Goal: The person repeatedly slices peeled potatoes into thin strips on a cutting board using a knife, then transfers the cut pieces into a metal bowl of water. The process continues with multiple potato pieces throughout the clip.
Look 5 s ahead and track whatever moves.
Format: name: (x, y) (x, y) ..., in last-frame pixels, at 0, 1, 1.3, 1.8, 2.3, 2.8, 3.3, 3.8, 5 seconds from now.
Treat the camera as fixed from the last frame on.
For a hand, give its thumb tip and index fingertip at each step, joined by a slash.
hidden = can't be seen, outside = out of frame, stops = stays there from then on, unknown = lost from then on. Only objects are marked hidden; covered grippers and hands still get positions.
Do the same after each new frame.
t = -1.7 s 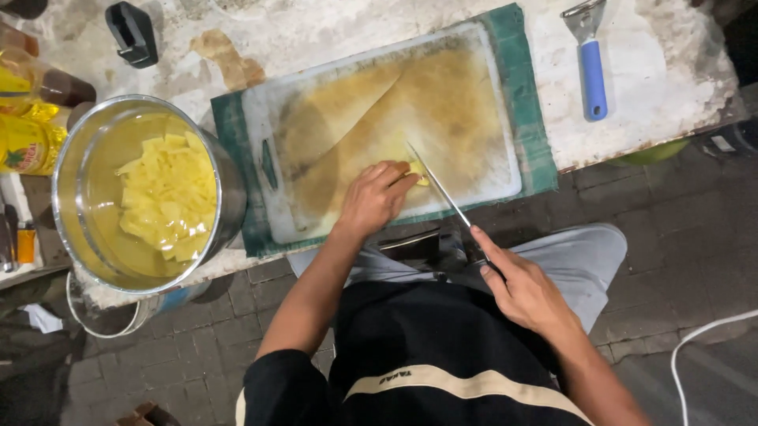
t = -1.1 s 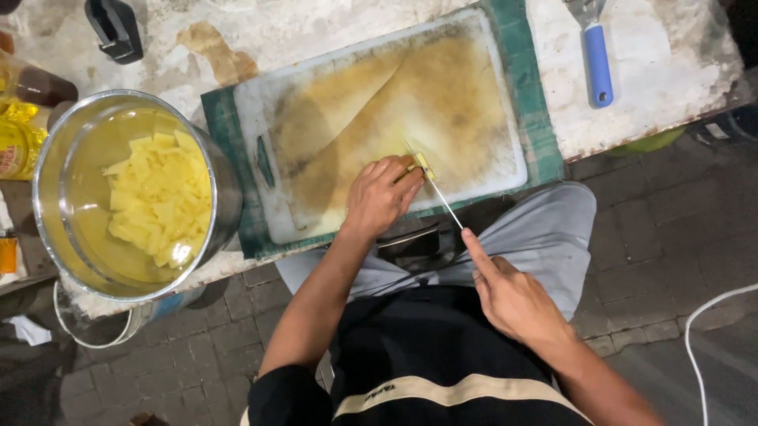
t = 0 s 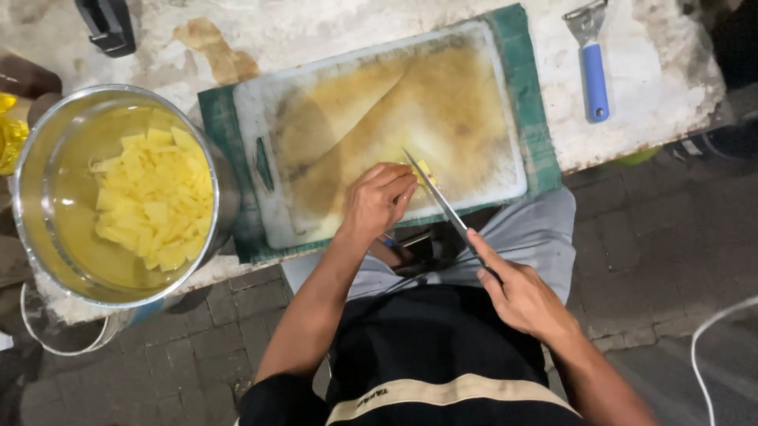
chef's knife with black handle: (456, 221) (504, 219) (500, 232) (460, 227) (458, 220) (450, 218) (453, 227) (456, 230) (447, 238)
left hand: (416, 183)/(417, 184) (433, 178)/(401, 166) (426, 182)/(415, 163) (419, 190)/(421, 183) (421, 191)/(422, 181) (421, 188)/(421, 181) (420, 195)/(417, 183) (415, 196)/(414, 184) (410, 195)/(409, 187)
right hand: (489, 277)/(469, 233) (517, 265)/(512, 221) (513, 276)/(506, 233) (482, 283)/(469, 237) (479, 276)/(468, 231) (472, 276)/(457, 229) (477, 284)/(464, 238) (480, 289)/(465, 241) (476, 290)/(457, 244)

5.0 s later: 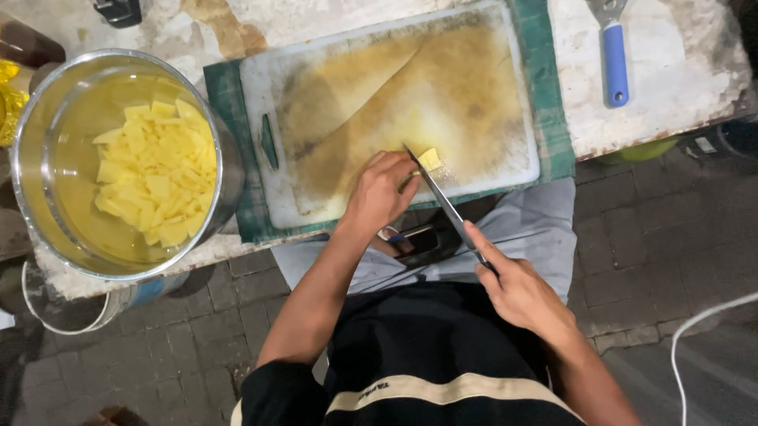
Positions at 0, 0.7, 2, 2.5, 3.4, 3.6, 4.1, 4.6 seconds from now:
chef's knife with black handle: (456, 220) (461, 216) (350, 241) (540, 191) (487, 90) (490, 92) (525, 155) (492, 173)
left hand: (418, 176)/(418, 167) (425, 180)/(423, 146) (115, 176)/(80, 149) (394, 145)/(404, 145) (120, 147)/(128, 130) (131, 144)/(131, 126) (135, 138)/(124, 121) (304, 124)/(299, 102)
right hand: (484, 274)/(466, 226) (475, 253)/(473, 209) (395, 276)/(360, 226) (537, 245)/(564, 189) (485, 147)/(510, 87) (485, 149)/(513, 90) (517, 213)/(551, 160) (495, 227)/(511, 177)

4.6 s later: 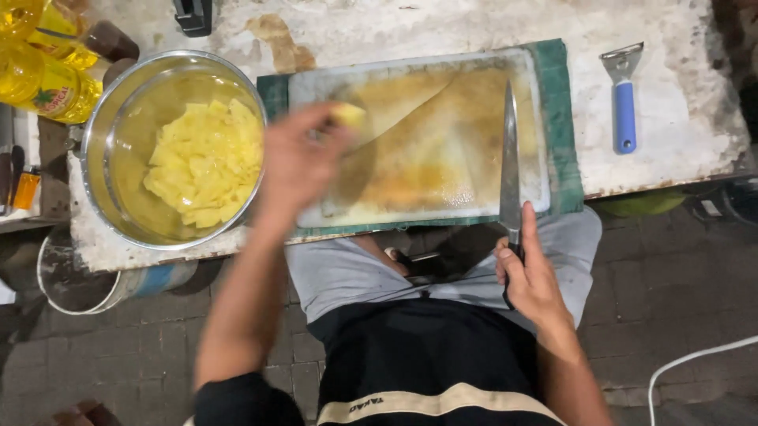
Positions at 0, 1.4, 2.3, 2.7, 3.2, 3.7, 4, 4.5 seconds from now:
chef's knife with black handle: (510, 199) (480, 230) (487, 225) (477, 229) (469, 210) (455, 188) (448, 187) (446, 189)
peeled yellow potato piece: (348, 116) (446, 184) (445, 188) (443, 188) (440, 190) stops
left hand: (353, 130)/(353, 110) (444, 187)/(446, 182) (445, 199)/(443, 181) (445, 197)/(444, 181) (438, 199)/(437, 184) stops
right hand: (509, 249)/(528, 205) (497, 280)/(486, 233) (503, 281)/(494, 231) (494, 280)/(482, 227) (481, 245)/(471, 196) (466, 229)/(458, 180) (460, 230)/(454, 183) (457, 232)/(453, 182)

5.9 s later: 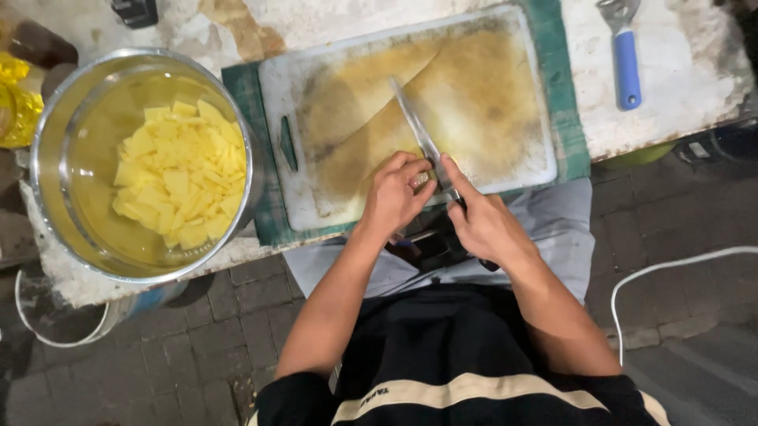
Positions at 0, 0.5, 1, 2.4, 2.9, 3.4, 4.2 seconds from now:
chef's knife with black handle: (441, 169) (492, 167) (456, 173) (446, 143) (496, 174) (425, 151) (496, 164)
peeled yellow potato piece: (428, 175) (447, 165) (447, 158) hidden hidden hidden hidden
left hand: (433, 184)/(430, 167) (437, 180)/(436, 154) (445, 175)/(445, 147) (186, 168)/(178, 152) (454, 166)/(454, 147) (467, 198)/(472, 156) (184, 117)/(204, 96)
right hand: (455, 210)/(444, 158) (511, 209)/(510, 185) (474, 207)/(471, 187) (483, 200)/(477, 163) (511, 214)/(514, 186) (470, 199)/(479, 185) (516, 216)/(531, 198)

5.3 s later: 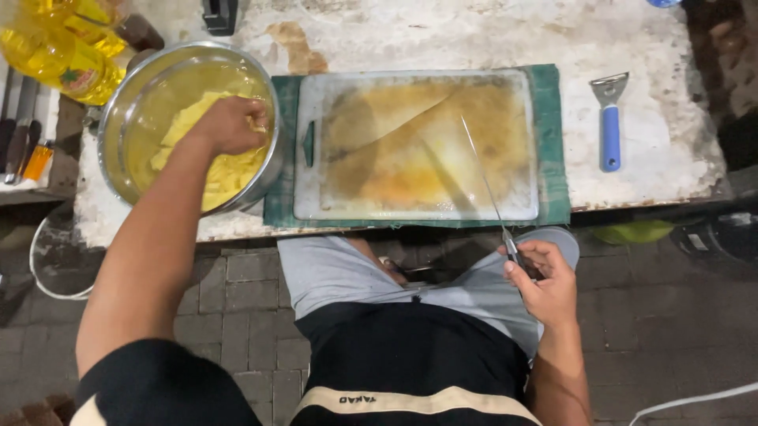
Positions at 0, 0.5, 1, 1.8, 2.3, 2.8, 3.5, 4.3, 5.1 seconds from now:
chef's knife with black handle: (499, 215) (500, 224) (510, 220) (480, 225) (479, 222) (478, 226) (479, 225) (479, 234) (492, 231)
peeled yellow potato piece: hidden hidden (420, 142) (450, 181) (450, 179) (450, 180) (450, 179) (449, 179) (439, 188)
left hand: (264, 137)/(262, 125) (211, 98)/(202, 84) (400, 143)/(416, 135) (440, 191)/(447, 187) (440, 190)/(451, 186) (439, 188)/(445, 187) (440, 186)/(444, 187) (440, 184)/(441, 184) (440, 202)/(438, 180)
right hand: (504, 263)/(519, 248) (509, 268)/(520, 257) (516, 257)/(526, 226) (497, 278)/(487, 237) (499, 274)/(487, 231) (500, 279)/(487, 236) (503, 276)/(490, 233) (504, 281)/(489, 238) (506, 275)/(499, 233)

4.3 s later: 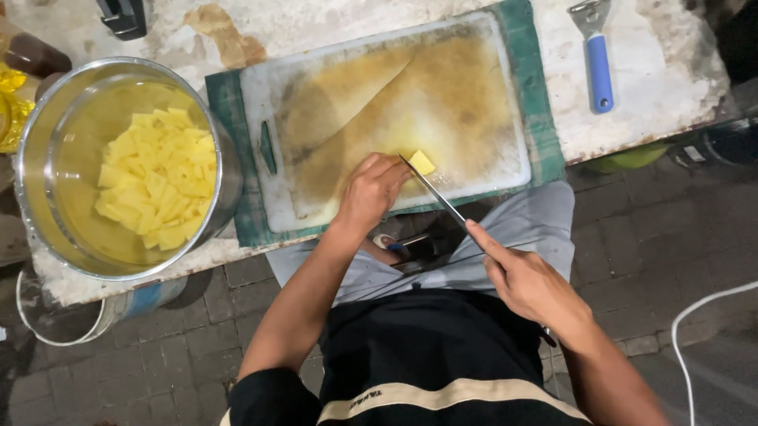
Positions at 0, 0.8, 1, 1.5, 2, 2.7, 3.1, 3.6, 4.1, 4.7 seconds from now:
chef's knife with black handle: (461, 220) (474, 214) (457, 211) (450, 210) (448, 214) (446, 218) (443, 220) (459, 226) (448, 231) (419, 218)
peeled yellow potato piece: (419, 163) (410, 172) (410, 174) (409, 174) (411, 172) (411, 171) (409, 171) (408, 175) (409, 174) (387, 157)
left hand: (410, 171)/(411, 170) (415, 188)/(409, 164) (418, 189)/(406, 160) (416, 186)/(407, 163) (413, 187)/(406, 165) (411, 187)/(402, 168) (407, 189)/(399, 171) (406, 190)/(397, 173) (411, 189)/(410, 154) (394, 173)/(377, 145)
right hand: (495, 267)/(472, 223) (496, 259)/(483, 214) (483, 263)/(465, 219) (482, 259)/(460, 214) (478, 262)/(457, 218) (475, 265)/(455, 221) (475, 269)/(454, 224) (484, 265)/(467, 222) (460, 257)/(456, 214) (432, 249)/(428, 204)

